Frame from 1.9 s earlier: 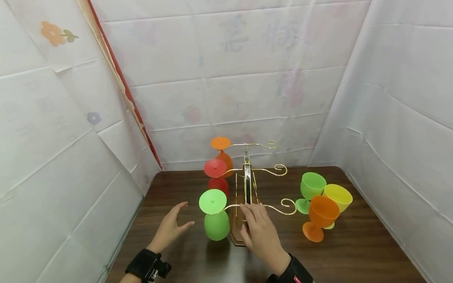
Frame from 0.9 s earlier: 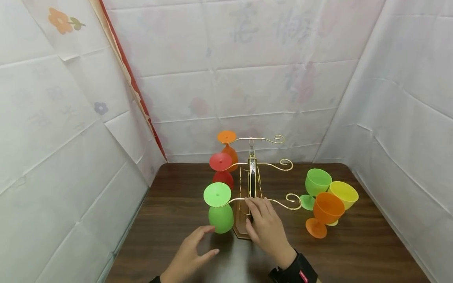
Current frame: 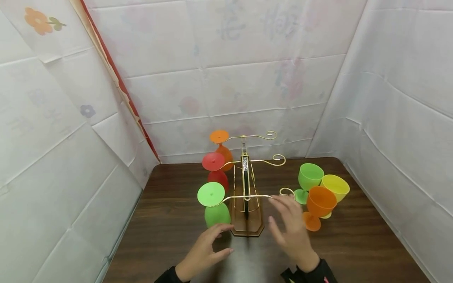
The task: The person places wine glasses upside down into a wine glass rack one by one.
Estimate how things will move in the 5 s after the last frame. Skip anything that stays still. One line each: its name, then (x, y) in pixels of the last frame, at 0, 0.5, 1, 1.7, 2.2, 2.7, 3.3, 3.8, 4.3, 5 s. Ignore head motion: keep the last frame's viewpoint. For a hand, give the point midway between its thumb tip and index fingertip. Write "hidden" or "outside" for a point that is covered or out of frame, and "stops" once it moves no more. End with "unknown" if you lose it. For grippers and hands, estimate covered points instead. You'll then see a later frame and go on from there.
orange plastic wine glass: (320, 205) (320, 205) (319, 205) (320, 203) (315, 206) (312, 215) (304, 230) (281, 238) (258, 237) (254, 240)
left hand: (228, 240) (225, 238) (224, 240) (224, 242) (225, 242) (225, 242) (225, 242) (230, 242) (237, 240) (246, 241)
right hand: (265, 209) (328, 198) (318, 204) (316, 203) (311, 205) (308, 218) (301, 234) (278, 242) (253, 240) (249, 243)

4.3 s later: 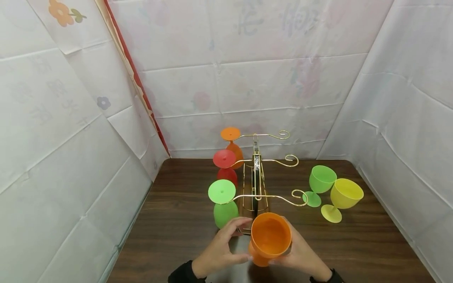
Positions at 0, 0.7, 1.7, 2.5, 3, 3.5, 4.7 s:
orange plastic wine glass: (269, 238) (265, 241) (267, 260) (263, 258) (266, 249) (261, 237) (288, 232)
left hand: (246, 239) (256, 241) (265, 276) (268, 280) (258, 268) (243, 241) (267, 231)
right hand: (263, 240) (259, 243) (261, 237) (257, 248) (262, 243) (260, 236) (287, 237)

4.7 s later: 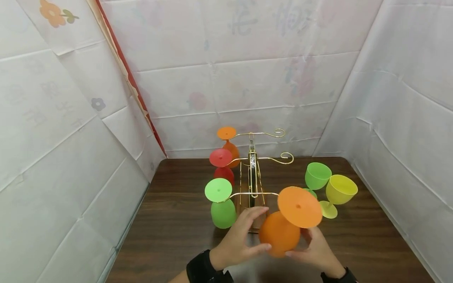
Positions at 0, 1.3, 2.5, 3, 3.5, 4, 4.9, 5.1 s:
orange plastic wine glass: (284, 228) (300, 196) (280, 206) (289, 210) (292, 207) (285, 208) stops
left hand: (263, 227) (258, 205) stops
right hand: (283, 233) (297, 202) (278, 210) (287, 214) (290, 212) (283, 212) (285, 213) (294, 212)

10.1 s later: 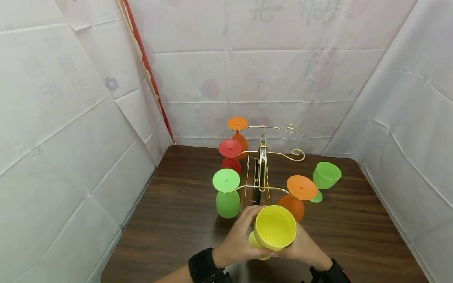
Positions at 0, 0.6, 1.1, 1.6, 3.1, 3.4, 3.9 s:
yellow plastic wine glass: (273, 230) (272, 240) (268, 252) (266, 252) (267, 227) (273, 225) (285, 226)
left hand: (265, 229) (262, 244) (275, 273) (276, 270) (259, 229) (264, 231) (270, 227)
right hand: (265, 234) (274, 230) (264, 231) (262, 238) (269, 226) (273, 229) (281, 233)

